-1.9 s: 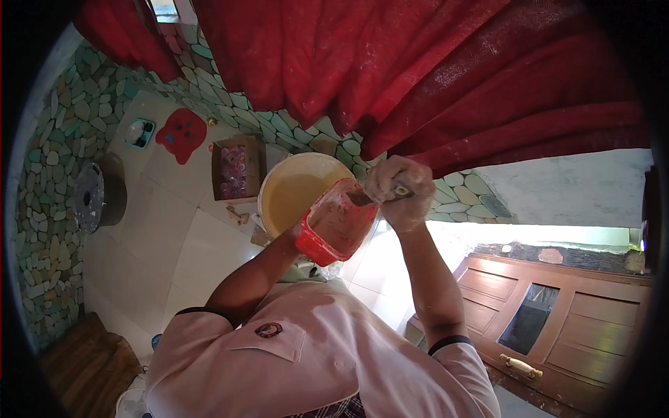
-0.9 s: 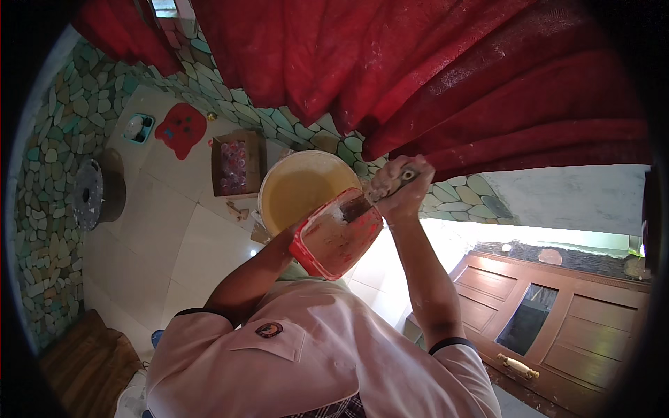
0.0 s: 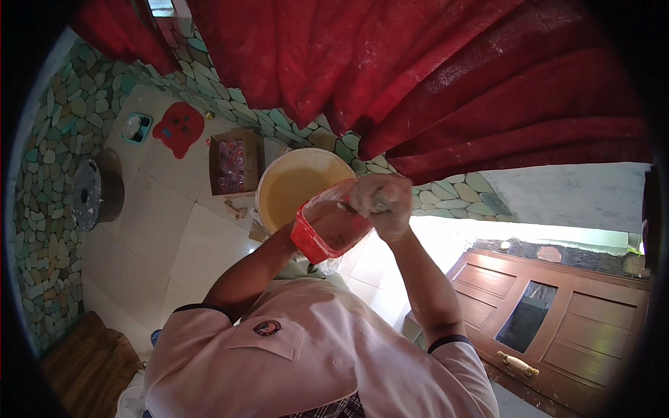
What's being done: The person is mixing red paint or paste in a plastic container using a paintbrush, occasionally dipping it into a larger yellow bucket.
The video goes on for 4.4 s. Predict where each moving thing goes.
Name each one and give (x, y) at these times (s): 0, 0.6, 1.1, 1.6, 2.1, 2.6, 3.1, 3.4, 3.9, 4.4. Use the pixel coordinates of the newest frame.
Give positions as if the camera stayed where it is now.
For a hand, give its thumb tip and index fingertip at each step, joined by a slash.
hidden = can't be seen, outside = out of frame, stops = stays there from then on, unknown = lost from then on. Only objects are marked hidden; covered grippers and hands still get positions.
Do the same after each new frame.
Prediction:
red plastic container: (331, 223) (334, 228) (341, 242) (340, 234) (333, 228) (333, 227) (332, 235) (331, 230) (323, 234) (334, 238)
brush-like scraper tool: (368, 204) (363, 212) (368, 213) (377, 214) (369, 210) (368, 203) (357, 207) (370, 199) (352, 209) (366, 196)
left hand: (344, 213)/(356, 213) (345, 202)/(366, 203) (339, 211)/(361, 209) (332, 206)/(358, 205) (323, 200)/(351, 204) (324, 204)/(347, 205) (326, 204)/(346, 207) (323, 203)/(345, 206) (326, 206)/(344, 202) (315, 204)/(333, 203)
right hand: (387, 187)/(376, 211) (383, 194)/(366, 217) (374, 198)/(361, 217) (401, 186)/(376, 216) (393, 189)/(375, 217) (391, 186)/(370, 209) (372, 183)/(361, 206) (401, 172)/(373, 194) (385, 185)/(361, 204) (412, 162)/(388, 178)

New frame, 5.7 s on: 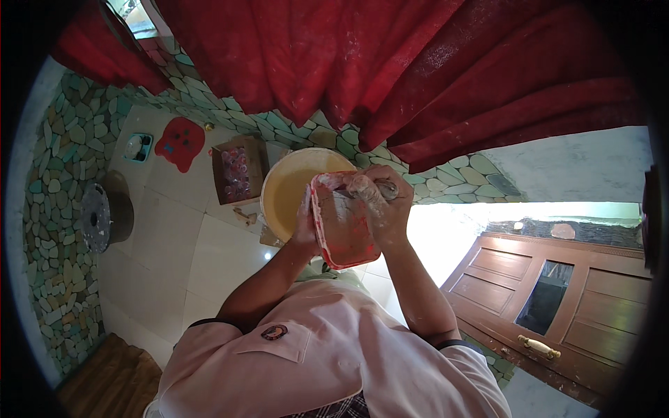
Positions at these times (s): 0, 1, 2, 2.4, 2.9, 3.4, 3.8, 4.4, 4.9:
red plastic container: (344, 219) (320, 224) (330, 221) (343, 238) (340, 226) (339, 227) (336, 228) (340, 236) (343, 228)
brush-like scraper tool: (368, 189) (363, 235) (376, 216) (356, 187) (363, 180) (370, 176) (367, 201) (345, 196) (380, 177)
left hand: (311, 188)/(342, 182) (305, 188)/(332, 180) (305, 199)/(337, 182) (339, 211)/(342, 186) (326, 195)/(343, 188) (325, 199)/(344, 194) (312, 188)/(341, 184) (323, 202)/(339, 189) (320, 193)/(347, 190)
right hand: (363, 174)/(365, 177) (364, 214)/(363, 228) (398, 190)/(394, 204) (332, 170)/(340, 182) (347, 168)/(353, 180) (370, 145)/(368, 160) (335, 184)/(346, 192) (329, 181)/(336, 189) (365, 154)/(367, 165)

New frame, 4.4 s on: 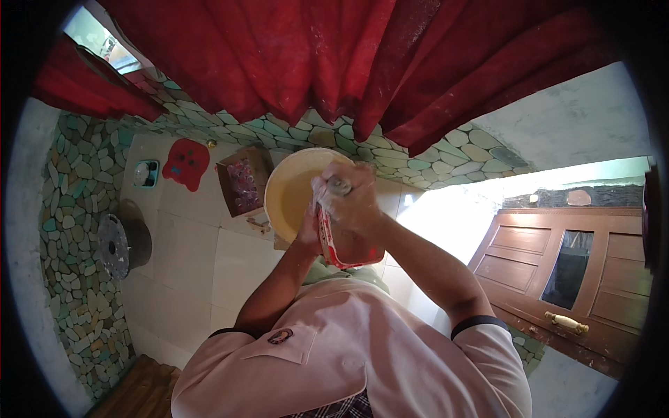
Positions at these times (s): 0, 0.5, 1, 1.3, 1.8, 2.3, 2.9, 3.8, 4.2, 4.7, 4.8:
red plastic container: (345, 232) (346, 223) (351, 228) (341, 220) (339, 219) (320, 192) (307, 175) (306, 171) stops
brush-like scraper tool: (338, 190) (368, 166) (351, 174) (352, 172) (355, 175) (345, 216) (334, 206) (334, 168) (351, 191) (335, 187) (336, 191)
left hand: (323, 200)/(339, 185) (319, 191)/(346, 185) (317, 189)/(343, 183) (312, 180)/(341, 177) (314, 184)/(340, 181) (277, 169)/(307, 154) (244, 161)/(277, 137) (259, 158)/(284, 137) (258, 161)/(281, 138) (248, 156)/(274, 132) (247, 157)/(273, 133)
right hand: (319, 178)/(328, 185) (349, 146)/(353, 157) (331, 164)/(339, 172) (341, 148)/(344, 162) (343, 148)/(344, 163) (362, 234)/(353, 209) (350, 231)/(341, 206) (350, 206)/(338, 179) (361, 222)/(353, 190) (354, 213)/(349, 194) (355, 216)/(349, 199)

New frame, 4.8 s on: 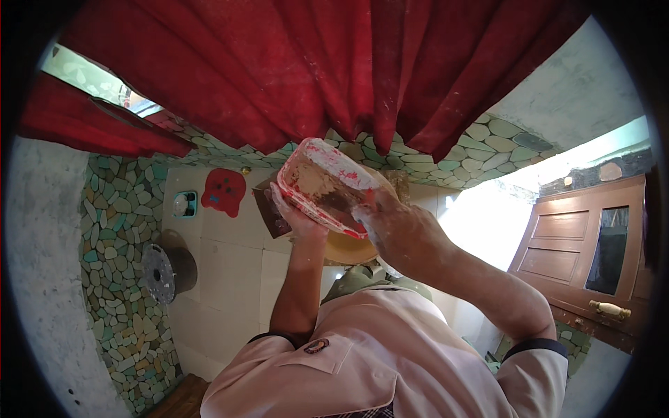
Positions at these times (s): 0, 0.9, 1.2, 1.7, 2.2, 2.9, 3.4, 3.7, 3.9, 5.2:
red plastic container: (326, 188) (313, 189) (322, 192) (331, 193) (323, 193) (330, 197) (322, 202) (350, 210) (351, 211) (351, 221)
brush-like scraper tool: (353, 207) (353, 212) (353, 213) (353, 210) (356, 208) (357, 196) (404, 199) (442, 211) (460, 219) (416, 214)
left hand: (269, 184)/(291, 159) (263, 193)/(280, 165) (270, 194)/(288, 169) (275, 198)/(295, 170) (270, 197)/(289, 171) (276, 202)/(297, 175) (279, 198)/(294, 181) (359, 210)/(338, 196) (361, 212)/(340, 196) (318, 191)/(347, 184)
right hand: (374, 228)/(368, 212) (371, 228)/(367, 214) (372, 231)/(367, 215) (372, 225)/(363, 209) (375, 225)/(371, 211) (375, 217)/(370, 206) (432, 214)/(418, 200) (462, 227)/(453, 209) (475, 233)/(469, 216) (461, 207)/(465, 173)

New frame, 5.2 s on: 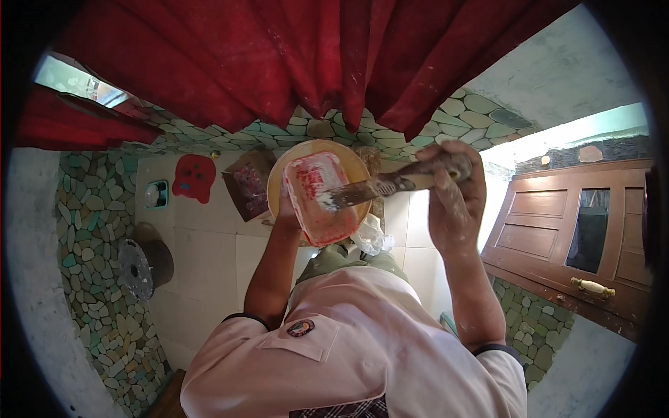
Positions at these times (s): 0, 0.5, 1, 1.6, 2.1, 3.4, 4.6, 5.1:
red plastic container: (320, 199) (338, 206) (336, 198) (334, 198) (313, 181) (291, 172) (307, 168) (297, 167)
brush-like scraper tool: (385, 186) (353, 187) (366, 196) (373, 207) (365, 195) (320, 201) (356, 199) (361, 185)
left hand: (284, 170)/(314, 161) (298, 163)/(334, 148) (337, 172)/(346, 161) (274, 176)/(312, 133) (254, 184)/(270, 135) (214, 198)/(239, 129) (271, 205)/(258, 135) (234, 159)/(260, 131)
right hand: (435, 177)/(438, 141) (350, 137)/(353, 167) (346, 166)/(353, 186) (388, 200)/(383, 208) (397, 176)/(388, 177) (338, 210)/(325, 191) (356, 187)/(342, 183) (375, 205)/(389, 176)

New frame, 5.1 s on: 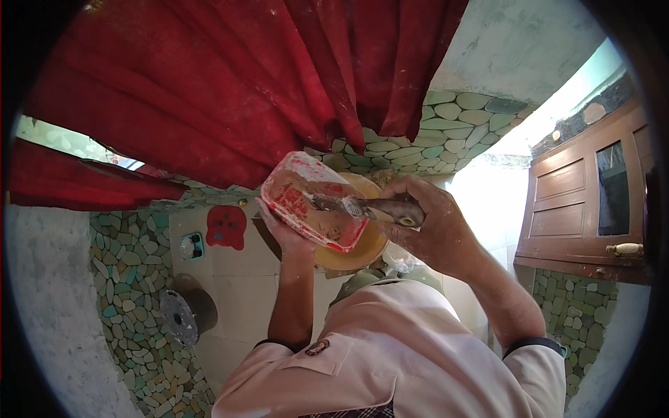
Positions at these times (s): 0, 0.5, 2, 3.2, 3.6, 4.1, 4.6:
red plastic container: (315, 202) (340, 210) (331, 208) (345, 209) (348, 206) (344, 211) (341, 212)
brush-like scraper tool: (366, 208) (399, 165) (389, 208) (397, 196) (399, 195) (388, 192) (396, 196)
left hand: (257, 203)/(276, 176) (278, 210)/(302, 181) (272, 214)/(292, 182) (276, 211)/(300, 175) (282, 209)/(305, 176) (285, 212)/(306, 178) (276, 217)/(300, 181)
right hand: (382, 223)/(389, 194) (367, 154)/(386, 156) (359, 207)/(380, 207) (374, 185)/(386, 189) (383, 169)/(395, 175) (365, 180)/(380, 184) (368, 182)/(385, 183)

